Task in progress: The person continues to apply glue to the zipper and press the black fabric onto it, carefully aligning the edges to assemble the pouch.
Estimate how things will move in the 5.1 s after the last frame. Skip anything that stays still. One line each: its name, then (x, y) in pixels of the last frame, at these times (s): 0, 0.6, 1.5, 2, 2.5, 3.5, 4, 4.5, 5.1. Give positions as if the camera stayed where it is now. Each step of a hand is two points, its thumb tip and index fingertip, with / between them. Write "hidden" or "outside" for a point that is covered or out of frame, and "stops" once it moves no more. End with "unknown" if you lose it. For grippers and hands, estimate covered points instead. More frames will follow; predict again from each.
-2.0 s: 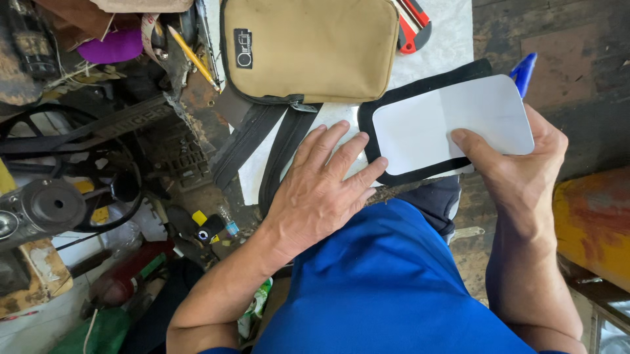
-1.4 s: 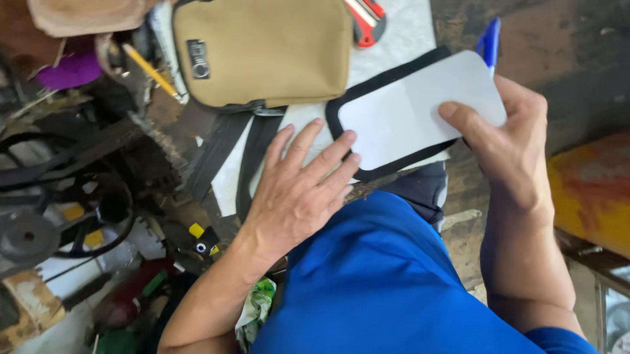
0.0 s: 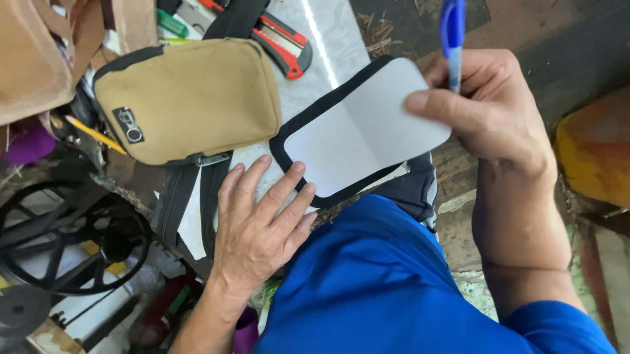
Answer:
white paper template: (362, 128) (361, 126) (355, 132) (337, 145) (323, 150) (336, 140) (336, 143) stops
blue ballpoint pen: (454, 47) (436, 46) (444, 91) (404, 131) (371, 148) (420, 106) (407, 108) (409, 152) (460, 158)
left hand: (315, 207)/(312, 187) (317, 209)/(313, 187) (337, 197)/(339, 175) (335, 188)/(338, 175) (334, 205)/(317, 172) (339, 160)/(360, 144) (335, 160)/(362, 153) (340, 167)/(371, 160) (343, 173)/(363, 165)
right hand: (404, 104)/(427, 107) (402, 93)/(433, 97) (409, 148)/(418, 117) (385, 201)/(386, 147) (363, 162)/(357, 152) (363, 103)/(364, 101) (353, 106)/(356, 99) (355, 144)/(364, 140) (400, 159)/(404, 159)

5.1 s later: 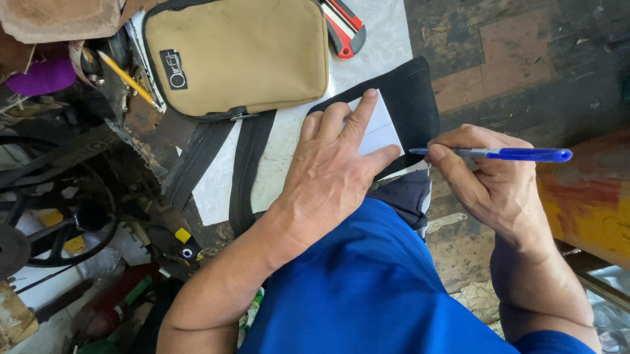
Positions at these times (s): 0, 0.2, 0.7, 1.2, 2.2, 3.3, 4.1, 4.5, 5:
white paper template: (376, 128) (374, 127) (376, 128) (376, 130) (362, 118) (352, 134) (355, 154) (361, 160) (362, 149)
blue ballpoint pen: (489, 153) (484, 152) (442, 47) (451, 87) (397, 128) (372, 82) (377, 157) (386, 154) (451, 108)
left hand: (373, 156)/(394, 152) (374, 154)/(392, 152) (376, 156)/(395, 152) (369, 162)/(396, 153) (371, 149)/(383, 147) (351, 193)/(362, 163) (354, 199)/(363, 163) (360, 200)/(363, 198) (378, 194)/(378, 154)
right hand: (432, 149)/(434, 150) (427, 148)/(429, 150) (388, 63)/(394, 69) (400, 84)/(403, 82) (403, 133)/(395, 128) (370, 127)/(374, 87) (392, 149)/(368, 144) (409, 156)/(370, 133) (401, 122)/(389, 118)

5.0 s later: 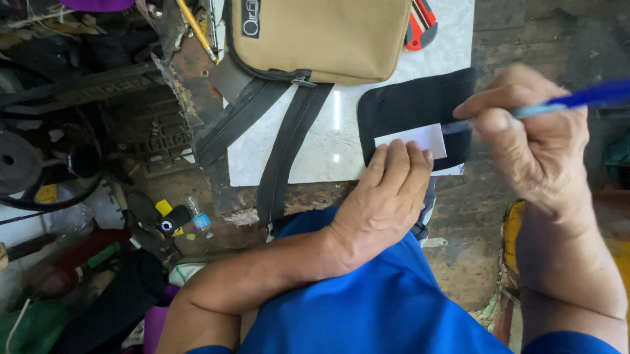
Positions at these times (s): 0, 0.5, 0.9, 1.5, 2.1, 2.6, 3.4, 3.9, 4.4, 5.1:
white paper template: (413, 141) (395, 146) (393, 146) (390, 147) (416, 140) (440, 137) (438, 127) (419, 129) stops
blue ballpoint pen: (537, 108) (465, 122) (391, 142) (458, 116) (532, 144) (517, 190) (462, 199) (432, 176) (424, 177) (457, 183)
left hand: (421, 187)/(427, 149) (417, 184)/(422, 147) (402, 189)/(414, 183) (415, 186)/(423, 152) (430, 195)/(430, 149) (429, 145)/(434, 149) (419, 94)/(441, 89) (369, 148)/(378, 133) (367, 149)/(375, 130) (392, 149)/(395, 150)
right hand: (488, 112)/(459, 112) (407, 130)/(408, 129) (342, 153)/(346, 145) (403, 125)/(402, 128) (454, 124)/(452, 108) (497, 165)/(499, 159) (444, 172)/(443, 170) (386, 177)/(429, 150) (393, 160)/(423, 146) (438, 145)/(445, 152)

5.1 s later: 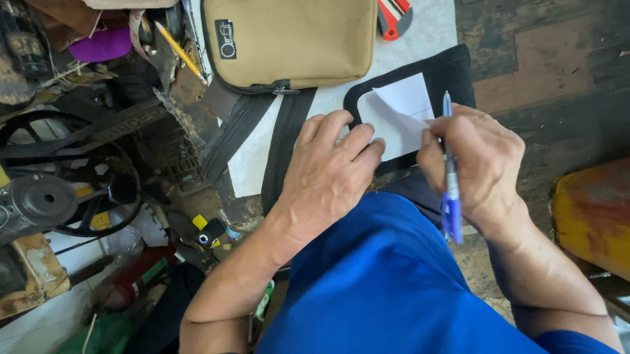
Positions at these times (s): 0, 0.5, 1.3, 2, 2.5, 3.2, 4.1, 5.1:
white paper template: (399, 116) (441, 105) (441, 104) (398, 117) (396, 112) (405, 119) (398, 115) (371, 125)
blue ballpoint pen: (451, 167) (536, 155) (411, 199) (368, 214) (435, 215) (594, 152) (506, 167) (427, 117)
black fabric panel: (411, 106) (411, 106) (407, 102) (398, 118) (387, 118) (393, 119) stops
left hand: (376, 142)/(379, 143) (393, 138)/(392, 136) (384, 138)/(390, 139) (351, 155)/(342, 152) (342, 159)/(354, 152) (380, 157)/(396, 142) (394, 156)/(409, 137) (415, 170)/(420, 141)
right hand: (425, 131)/(435, 137) (527, 116)/(527, 115) (391, 175)/(386, 167) (349, 186)/(343, 180) (404, 169)/(405, 147) (537, 115)/(545, 104) (467, 136)/(478, 114) (414, 120)/(391, 82)

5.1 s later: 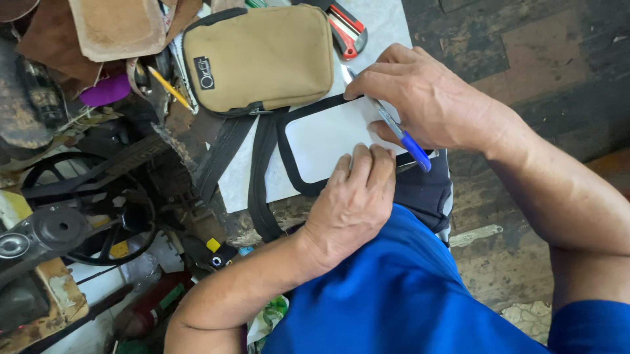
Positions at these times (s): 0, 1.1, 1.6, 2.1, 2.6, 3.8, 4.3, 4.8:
white paper template: (340, 136) (352, 151) (348, 150) (351, 153) (350, 151) (385, 138) (353, 143) (152, 136)
blue ballpoint pen: (391, 123) (431, 180) (497, 117) (487, 94) (508, 89) (444, 101) (466, 83) (322, 34)
left hand: (382, 173)/(385, 146) (393, 203)/(397, 175) (415, 171)/(404, 136) (417, 171)/(407, 126) (402, 162)/(406, 125) (352, 138)/(365, 120) (312, 151)/(320, 103) (126, 142)/(115, 113)
right hand: (381, 127)/(353, 96) (402, 152)/(395, 142) (428, 119)/(415, 112) (420, 111)/(423, 107) (434, 101)/(440, 104) (436, 112)/(445, 126) (376, 114)/(379, 82) (311, 81)/(303, 62)

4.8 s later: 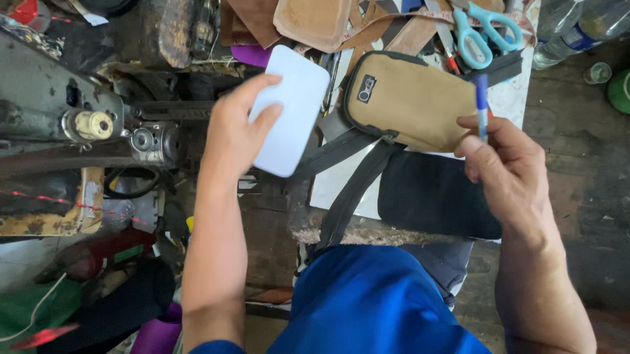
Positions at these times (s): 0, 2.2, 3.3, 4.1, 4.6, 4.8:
white paper template: (288, 110) (337, 90) stops
blue ballpoint pen: (482, 110) (438, 62) stops
black fabric panel: (438, 194) (453, 192) (454, 202) (469, 182) (467, 187) (472, 186)
light blue scissors: (472, 22) (609, 120) (536, 260) (542, 253) (532, 265) (521, 279)
left hand: (276, 105)/(279, 79) (426, 210)/(433, 201) (471, 176)/(480, 162) (484, 182)/(515, 117) (470, 195)/(512, 156) (465, 198)/(520, 155)
right hand: (465, 139)/(460, 122) (612, 122)/(622, 127) (495, 254)/(506, 242) (502, 264)/(505, 238) (506, 290)/(498, 256) (504, 307)/(488, 272)

